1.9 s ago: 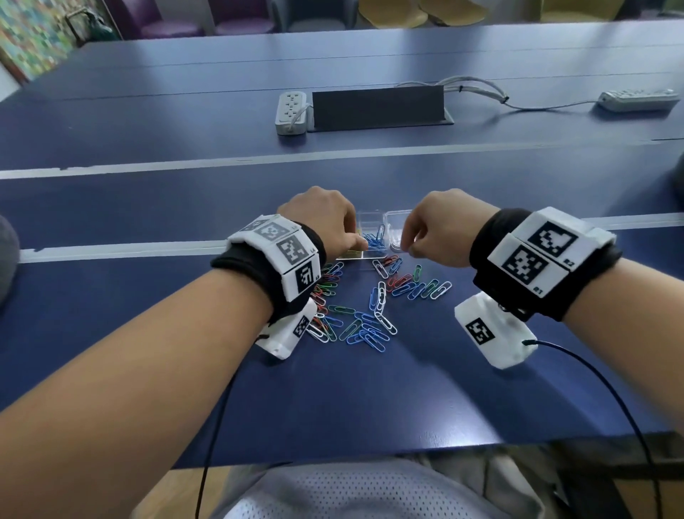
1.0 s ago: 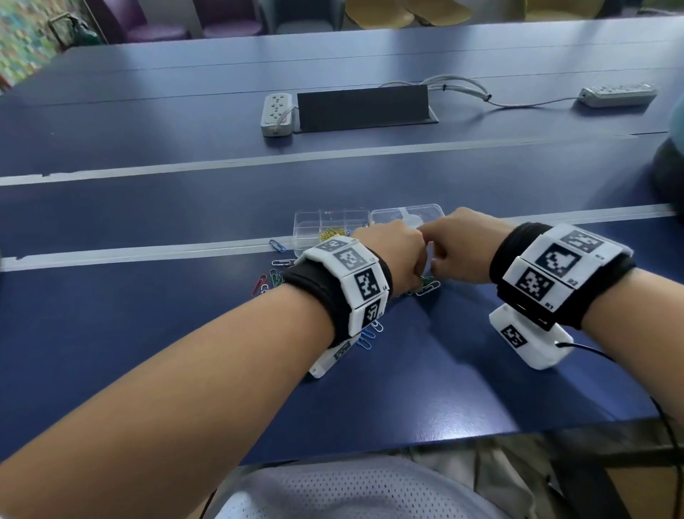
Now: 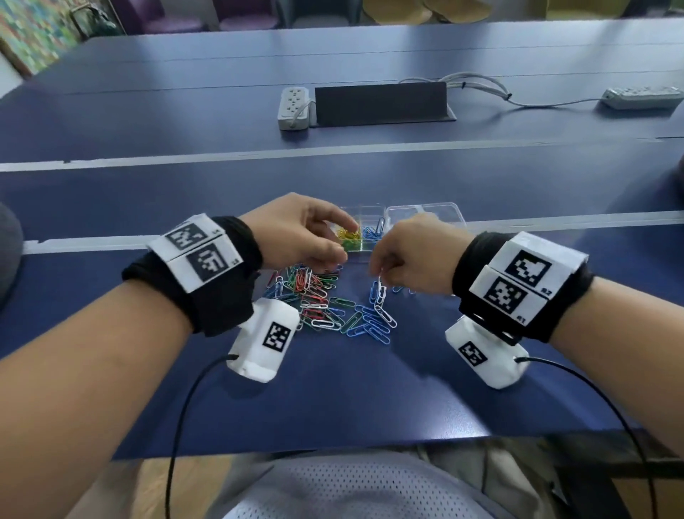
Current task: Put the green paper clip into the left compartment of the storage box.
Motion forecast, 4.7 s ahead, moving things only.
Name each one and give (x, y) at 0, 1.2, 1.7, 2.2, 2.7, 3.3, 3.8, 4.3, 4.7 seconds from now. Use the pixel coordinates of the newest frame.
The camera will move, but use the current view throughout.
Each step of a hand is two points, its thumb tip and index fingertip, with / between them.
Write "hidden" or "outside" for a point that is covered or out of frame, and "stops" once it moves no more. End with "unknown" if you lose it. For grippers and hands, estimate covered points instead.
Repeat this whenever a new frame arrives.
bunch of green paper clips: hidden hidden hidden hidden (344, 286) (366, 268) hidden hidden hidden
left hand: (342, 256)/(357, 239) (295, 267)/(294, 264) (288, 257)/(292, 260) (295, 255)/(288, 262) (274, 251)/(292, 261) (308, 310)/(313, 295) (304, 276)/(299, 279) (302, 199)/(320, 205) (314, 198)/(328, 181)
right hand: (385, 268)/(366, 273) (353, 253)/(349, 267) (350, 275)/(337, 282) (357, 265)/(335, 275) (340, 288)/(339, 291) (341, 261)/(347, 271) (333, 304)/(345, 309) (344, 201)/(333, 212) (339, 208)/(338, 202)

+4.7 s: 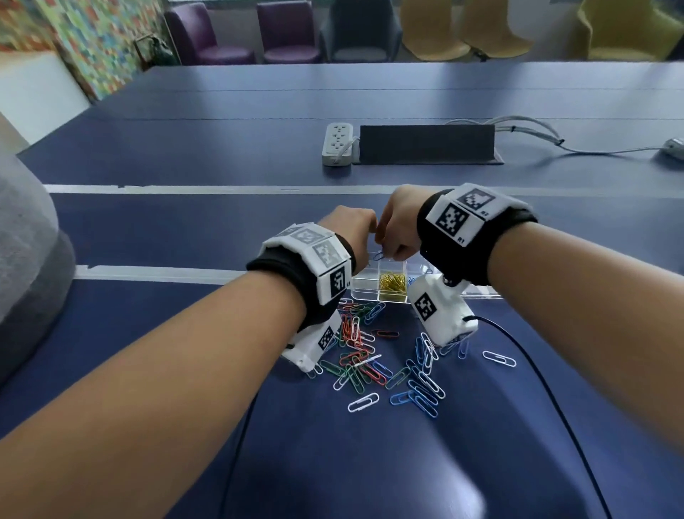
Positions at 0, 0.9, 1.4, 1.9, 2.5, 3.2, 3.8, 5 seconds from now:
white paper clip: hidden hidden hidden hidden (304, 392) (308, 395) (291, 404) (291, 404)
left hand: (359, 246)/(374, 227) (341, 260)/(353, 229) (335, 308)/(338, 303) (338, 377)/(339, 363) (328, 365)/(325, 369) (327, 390)/(312, 376) (326, 350)/(308, 358) (357, 346)/(350, 339)
right hand: (384, 256)/(382, 249) (361, 251)/(360, 244) (366, 287)/(358, 295) (347, 375)/(354, 361) (390, 336)/(380, 344) (391, 375)/(386, 384) (385, 369)/(388, 354) (386, 358)/(410, 371)

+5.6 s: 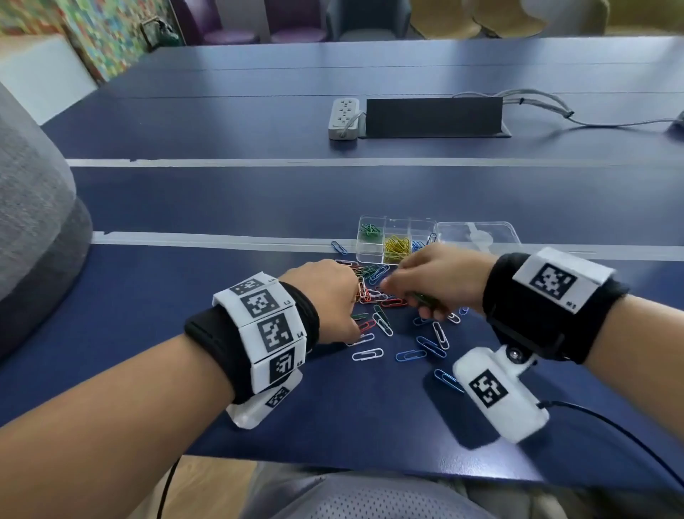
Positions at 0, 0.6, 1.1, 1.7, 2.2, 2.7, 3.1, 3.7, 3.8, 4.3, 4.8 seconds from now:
left hand: (358, 324)/(346, 316) (343, 275)/(346, 274) (371, 204)/(373, 212) (363, 216)/(386, 205) (353, 227)/(364, 174) (340, 242)/(347, 230) (336, 288)/(337, 276) (327, 273)/(336, 271) (329, 277)/(342, 270) (326, 260)/(342, 270) (351, 288)/(333, 280)
right hand: (382, 287)/(397, 297) (376, 320)/(360, 314) (407, 311)/(406, 314) (404, 209)/(380, 210) (370, 216)/(370, 211) (364, 221)/(353, 214) (361, 254)/(354, 266) (374, 259)/(364, 268) (380, 265)/(356, 267) (383, 251)/(368, 274) (347, 281)/(358, 272)

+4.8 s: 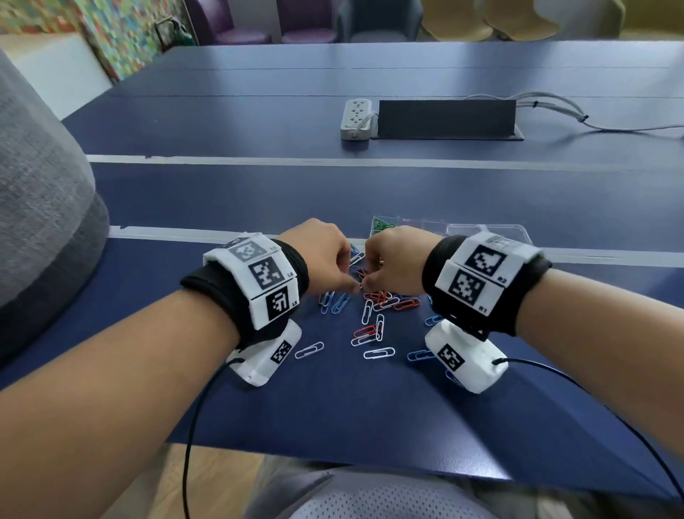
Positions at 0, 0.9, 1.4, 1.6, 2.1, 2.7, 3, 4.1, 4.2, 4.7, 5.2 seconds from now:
left hand: (363, 288)/(345, 279) (354, 293)/(352, 284) (344, 306)/(339, 303) (345, 290)/(343, 290) (356, 224)/(378, 230) (383, 214)/(404, 203) (376, 216)/(393, 185) (381, 211)/(391, 173) (377, 219)/(386, 178) (380, 204)/(384, 171) (369, 207)/(387, 179)
right hand: (359, 281)/(370, 272) (379, 263)/(361, 264) (360, 292)/(368, 281) (367, 274)/(373, 280) (386, 264)/(367, 272) (406, 203)/(409, 214) (397, 209)/(395, 207) (390, 216)/(372, 195) (389, 218)/(372, 191) (391, 211)/(373, 192) (400, 210)/(387, 207)

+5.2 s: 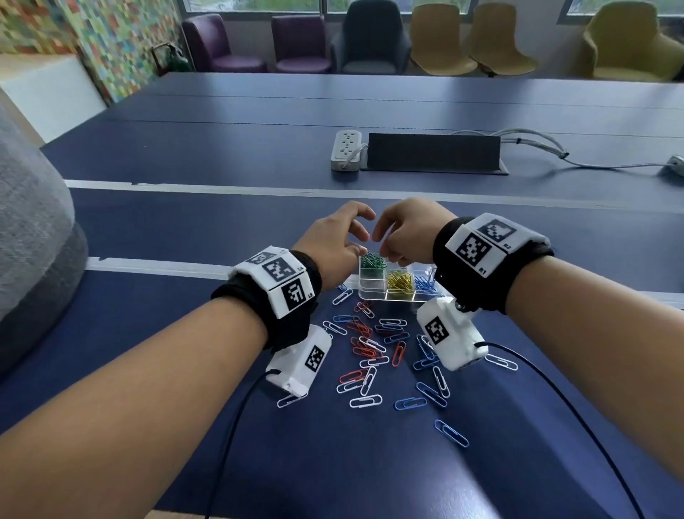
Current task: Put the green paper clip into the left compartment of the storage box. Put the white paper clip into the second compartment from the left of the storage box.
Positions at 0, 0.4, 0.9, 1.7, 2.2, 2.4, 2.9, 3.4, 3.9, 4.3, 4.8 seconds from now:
bunch of blue paper clips: hidden hidden hidden hidden hidden hidden hidden hidden hidden (471, 348) (490, 315)
left hand: (356, 245)/(375, 217) (350, 257)/(362, 254) (353, 365)/(348, 355) (350, 323)/(351, 322) (393, 332)/(392, 327) (404, 339)/(410, 333) (405, 334)/(400, 334) (405, 336)/(398, 329) (407, 315)/(412, 317) (450, 355)/(435, 349) (433, 358)/(434, 359)
right hand: (388, 248)/(375, 246) (397, 241)/(386, 249) (399, 260)/(396, 266) (387, 313)/(380, 321) (406, 315)/(381, 315) (439, 304)/(414, 308) (464, 357)/(453, 349) (477, 337)/(450, 330) (477, 335)/(452, 340) (461, 353)/(453, 354) (480, 298)/(474, 310)

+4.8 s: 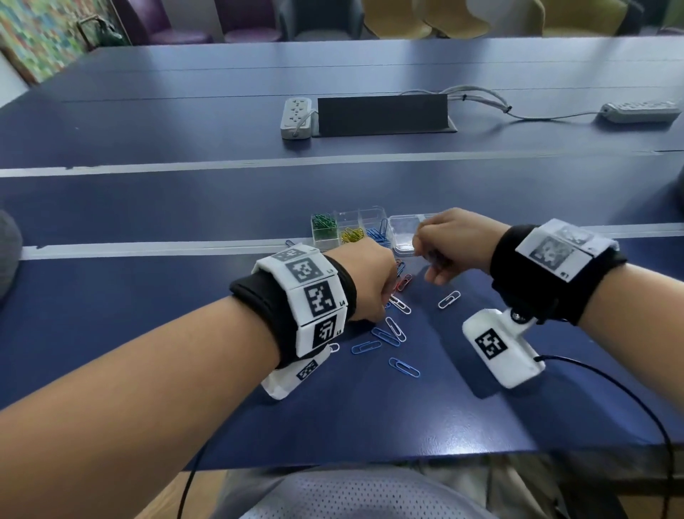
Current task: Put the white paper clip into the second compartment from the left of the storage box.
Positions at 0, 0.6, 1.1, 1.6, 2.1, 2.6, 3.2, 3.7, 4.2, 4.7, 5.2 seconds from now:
bunch of blue paper clips: (436, 258) hidden hidden (400, 305) (404, 294) (396, 251) (389, 211) (375, 222) (375, 222) (375, 222) hidden
left hand: (386, 303)/(387, 304) (382, 304)/(382, 295) (370, 296)/(368, 290) (359, 263)/(373, 273) (372, 295)/(373, 291) (353, 264)/(377, 274) (373, 192)/(396, 190) (358, 199)/(382, 166) (337, 199)/(353, 175) (294, 233)/(300, 231) (286, 292)/(273, 288)
right hand: (427, 243)/(421, 254) (400, 265)/(385, 268) (405, 272)/(420, 269) (380, 315)/(379, 321) (387, 313)/(381, 313) (420, 265)/(398, 273) (394, 200)/(394, 195) (370, 202)/(374, 191) (365, 188)/(358, 188) (390, 209)/(355, 202) (310, 249)/(307, 262)

